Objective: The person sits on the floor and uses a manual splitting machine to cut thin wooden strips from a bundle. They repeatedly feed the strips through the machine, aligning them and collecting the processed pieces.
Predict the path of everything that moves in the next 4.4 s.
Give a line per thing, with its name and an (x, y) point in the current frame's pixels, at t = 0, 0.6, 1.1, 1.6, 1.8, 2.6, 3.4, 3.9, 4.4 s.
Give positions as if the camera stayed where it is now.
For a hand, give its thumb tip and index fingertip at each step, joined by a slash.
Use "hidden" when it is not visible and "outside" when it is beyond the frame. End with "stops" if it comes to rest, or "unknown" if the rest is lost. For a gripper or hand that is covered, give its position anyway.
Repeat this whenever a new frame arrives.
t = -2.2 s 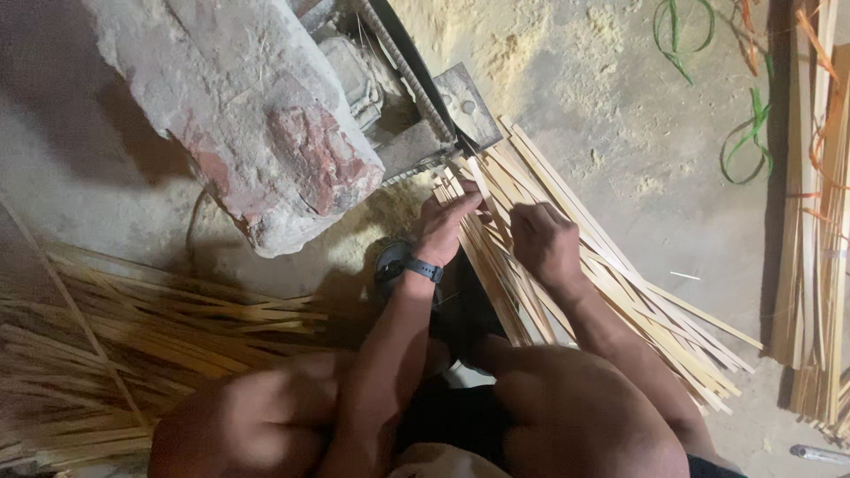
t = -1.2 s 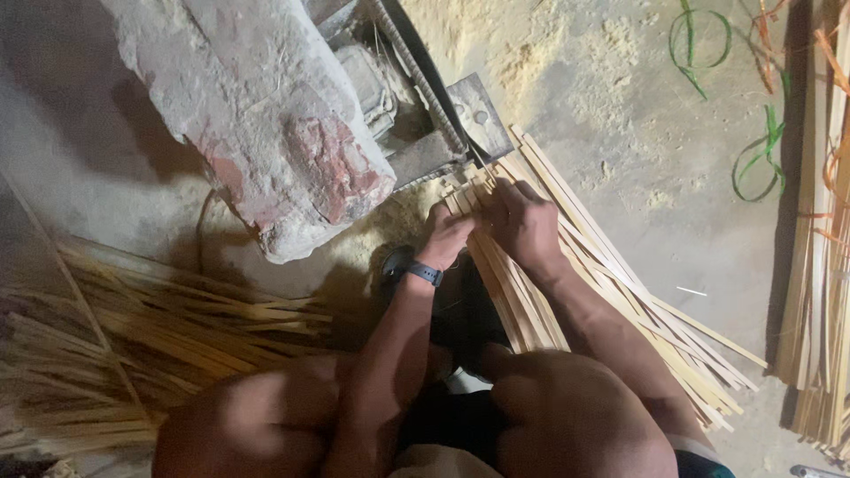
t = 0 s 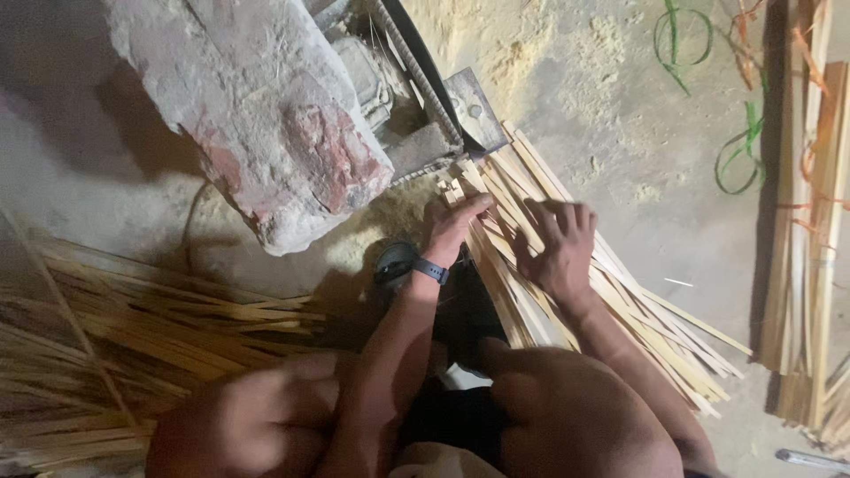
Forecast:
left hand: (486, 200)/(489, 198) (477, 207)/(473, 210) (479, 209)/(484, 195) (476, 207)/(470, 215) (474, 210)/(470, 212) (472, 214)/(473, 210) (478, 210)/(476, 210) (489, 201)/(496, 196) (473, 196)/(479, 191)
right hand: (523, 223)/(524, 206) (482, 189)/(489, 184) (515, 218)/(509, 222) (496, 186)/(499, 185) (478, 185)/(486, 186) (486, 188)/(495, 186) (485, 196)/(492, 186) (522, 225)/(514, 231) (484, 188)/(478, 181)

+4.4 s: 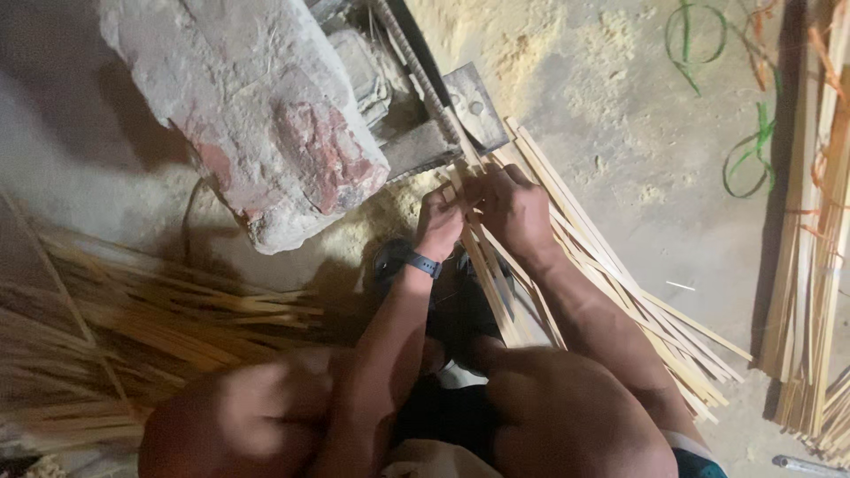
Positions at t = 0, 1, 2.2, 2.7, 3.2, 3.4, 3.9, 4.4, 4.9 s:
small bundle of thin wooden strips: (489, 276) (486, 277) (511, 279) (500, 268) (504, 270) (487, 263) (495, 264) (510, 264) hidden
left hand: (473, 195)/(479, 189) (475, 199)/(478, 194) (469, 197)/(474, 184) (469, 193)/(479, 181) (492, 210)/(495, 193) (472, 199)/(472, 182) (476, 196)/(477, 187) (480, 202)/(486, 181) (484, 189)/(487, 178)
right hand: (482, 188)/(476, 180) (485, 173)/(488, 174) (504, 199)/(503, 197) (520, 223)/(512, 225) (511, 233)/(507, 227) (522, 215)/(515, 210) (516, 205)/(512, 187) (500, 188)/(495, 187) (519, 235)/(517, 222)

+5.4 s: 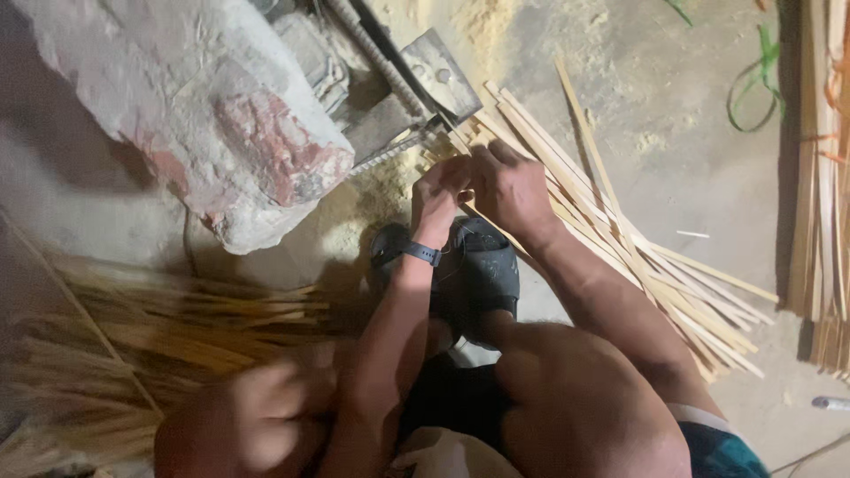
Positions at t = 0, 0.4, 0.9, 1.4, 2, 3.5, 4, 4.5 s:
large bundle of pale wooden strips: (602, 234) (602, 234) (596, 251) (586, 268) (584, 264) (707, 271) (730, 251) (770, 217)
left hand: (465, 173)/(465, 159) (568, 236)/(569, 219) (618, 282)/(663, 243) (594, 321)/(645, 269) (597, 273)/(614, 259) (642, 265)/(674, 225) unknown
right hand: (473, 169)/(473, 158) (590, 297)/(575, 307) (587, 333)/(605, 321) (608, 358)/(603, 349) (658, 315)/(637, 311) (782, 296)/(772, 271) unknown

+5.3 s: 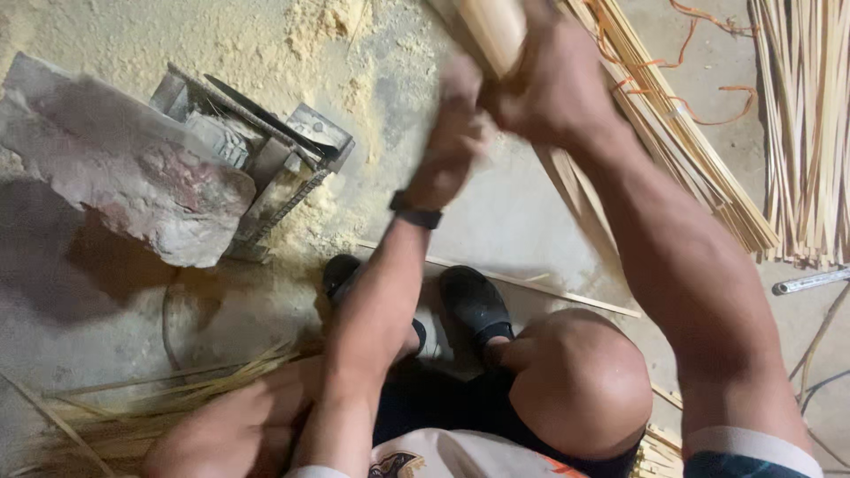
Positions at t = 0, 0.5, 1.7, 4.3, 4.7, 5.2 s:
large bundle of pale wooden strips: (531, 106) (470, 280) (485, 272) (441, 306) (444, 289) (439, 275)
single long wooden strip: (737, 414) (737, 414) (737, 414) outside (745, 349) (432, 182)
left hand: (478, 154)/(450, 70) (408, 206)/(407, 203) (345, 125)/(376, 142) (313, 220)/(313, 232) (313, 212)/(321, 210) (354, 211)/(362, 208)
right hand: (492, 105)/(499, 51) (530, 252)/(521, 274) unknown

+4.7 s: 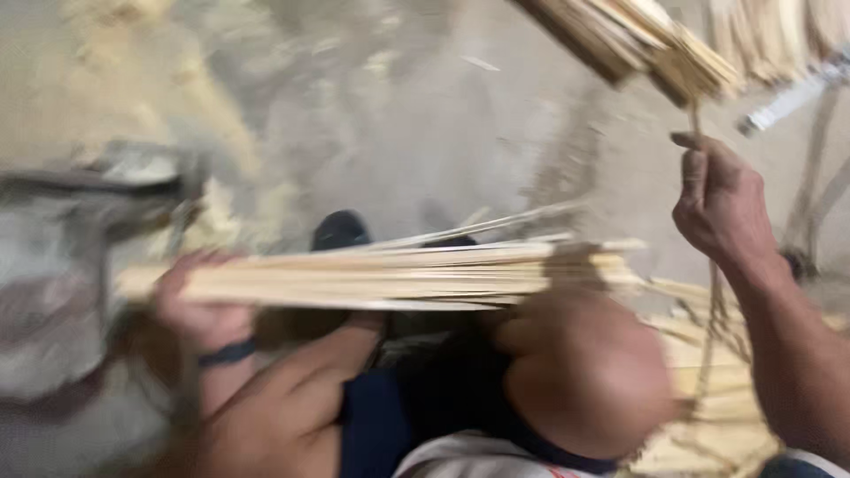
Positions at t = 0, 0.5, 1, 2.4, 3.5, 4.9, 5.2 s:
large bundle of pale wooden strips: (379, 281) (365, 273) (329, 267) (346, 254) (344, 254) (323, 256) (345, 256)
single long wooden strip: (711, 259) (280, 210) (258, 222) (286, 184) stops
left hand: (181, 274)/(193, 265) (245, 235)/(255, 227) (228, 235)/(238, 227) (249, 224)/(255, 220) (245, 227)/(257, 213) (232, 230)/(229, 217) (249, 228)/(261, 220)
right hand: (692, 152)/(685, 142) (256, 212)/(239, 199) (213, 220)/(204, 203) (224, 204)/(208, 192) (197, 208)/(183, 199) (206, 209)/(190, 200) (194, 206)/(179, 200)

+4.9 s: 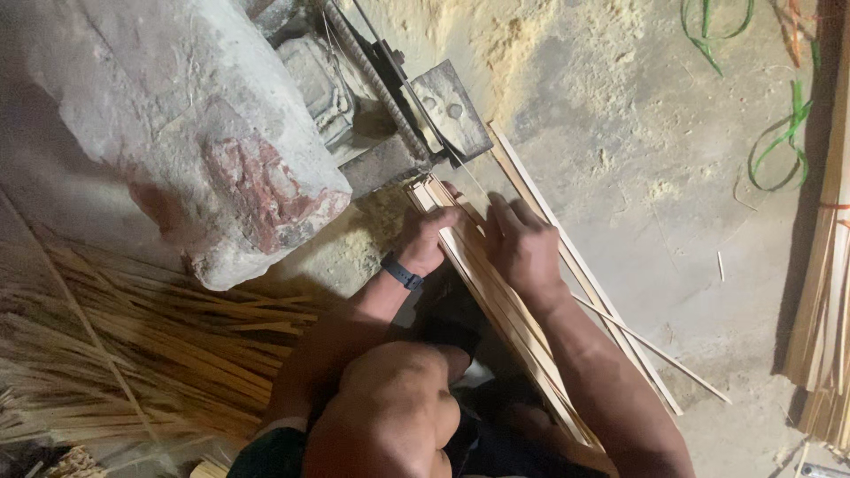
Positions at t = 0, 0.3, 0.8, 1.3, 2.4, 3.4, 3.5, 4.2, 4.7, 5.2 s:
left hand: (452, 213)/(453, 193) (447, 208)/(458, 207) (459, 217)/(474, 204) (451, 209)/(458, 201) (450, 203)/(457, 195) (454, 205)/(461, 200) (450, 208)/(454, 201) (456, 204)/(465, 200) stops
right hand: (491, 213)/(491, 196) (474, 190)/(468, 174) (493, 249)/(491, 243) (508, 224)/(505, 220) (486, 199)/(483, 195) (474, 197)/(479, 192) (455, 188)/(472, 190) (496, 209)/(497, 201) (495, 202)/(492, 192) (510, 218)/(505, 204)

